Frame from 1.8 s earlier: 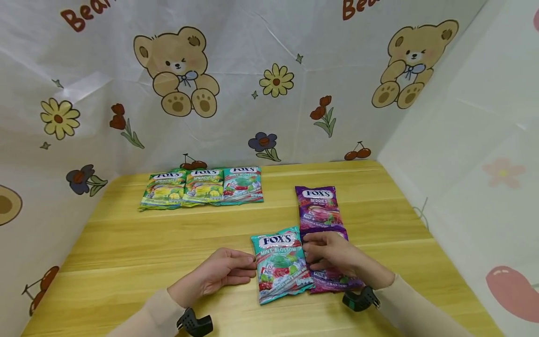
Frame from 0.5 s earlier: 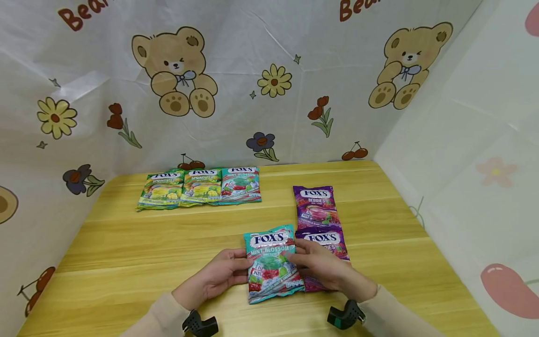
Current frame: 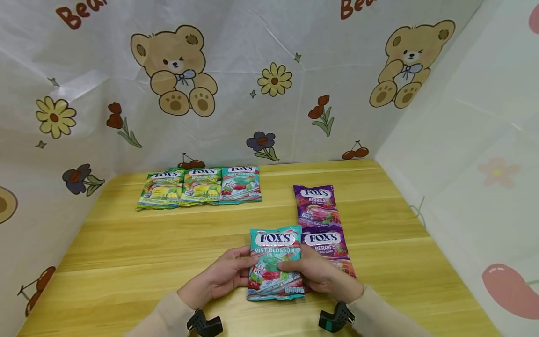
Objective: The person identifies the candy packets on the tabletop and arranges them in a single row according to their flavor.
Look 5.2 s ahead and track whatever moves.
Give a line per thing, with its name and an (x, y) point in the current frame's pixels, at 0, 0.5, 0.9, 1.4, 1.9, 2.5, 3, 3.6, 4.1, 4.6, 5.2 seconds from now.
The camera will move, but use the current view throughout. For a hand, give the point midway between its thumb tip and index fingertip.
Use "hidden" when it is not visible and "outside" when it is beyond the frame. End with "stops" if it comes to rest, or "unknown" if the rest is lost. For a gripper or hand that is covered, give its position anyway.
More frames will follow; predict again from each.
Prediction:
teal Fox's Mint Blossom candy packet: (275, 263) (276, 258) (279, 241) (281, 213) (282, 194) (279, 182) stops
left hand: (265, 254) (264, 244) (266, 228) (268, 205) (268, 189) (264, 182) (264, 179) (261, 174) (264, 179) (280, 190) (300, 199)
right hand: (281, 256) (282, 250) (285, 235) (289, 212) (290, 193) (289, 178) (292, 176) (293, 178) (296, 177) (306, 182) (330, 195)

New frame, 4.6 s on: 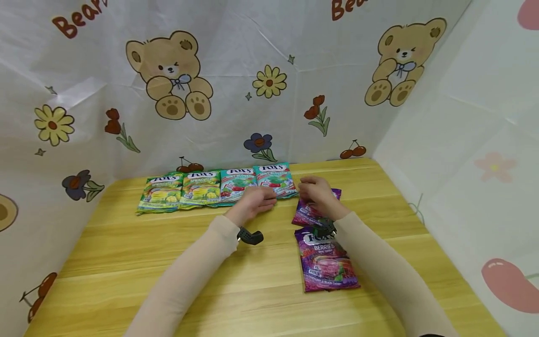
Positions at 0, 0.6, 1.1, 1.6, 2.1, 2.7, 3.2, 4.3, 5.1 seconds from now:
purple Fox's Berries candy packet: (315, 208) (315, 205) (316, 205) (316, 205) (320, 205) (322, 193) (320, 181) (311, 176) (310, 178)
left hand: (278, 191) (298, 199) (298, 199) (303, 201) (310, 201) (310, 191) (308, 180) (299, 180) (294, 180)
right hand: (304, 182) (328, 194) (347, 201) (340, 202) (333, 202) (334, 190) (336, 179) (327, 173) (327, 176)

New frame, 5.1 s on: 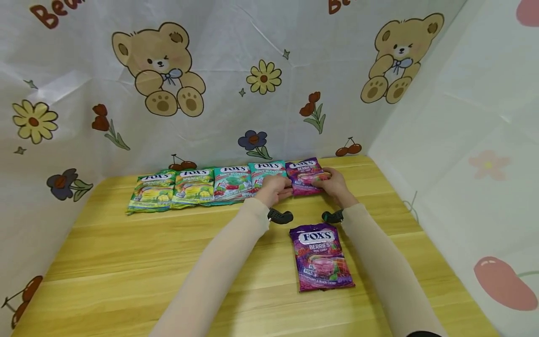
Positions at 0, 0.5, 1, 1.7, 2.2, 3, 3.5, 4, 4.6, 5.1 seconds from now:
purple Fox's Berries candy packet: (321, 256) (321, 256) (321, 256) (321, 256) (321, 256) (318, 258) (320, 255) (326, 232) (329, 201) (335, 187)
left hand: (289, 178) (293, 181) (293, 193) (285, 218) (292, 242) (308, 260) (314, 255) (318, 229) (321, 200) (328, 193)
right hand: (322, 174) (326, 179) (335, 186) (340, 211) (347, 231) (340, 246) (333, 245) (335, 235) (341, 208) (350, 191)

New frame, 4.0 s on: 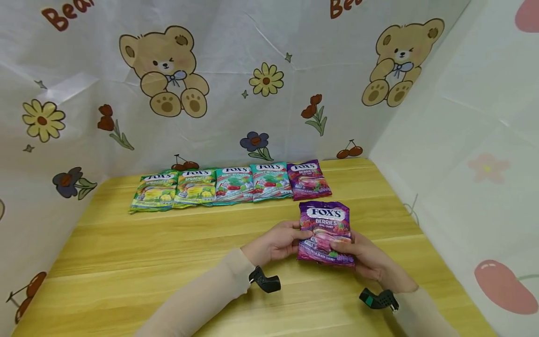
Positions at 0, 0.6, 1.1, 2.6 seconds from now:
purple Fox's Berries candy packet: (326, 233) (329, 203) (336, 188) (342, 174)
left hand: (318, 230) (322, 201) (329, 194) (333, 186)
right hand: (335, 236) (341, 209) (351, 193) (356, 173)

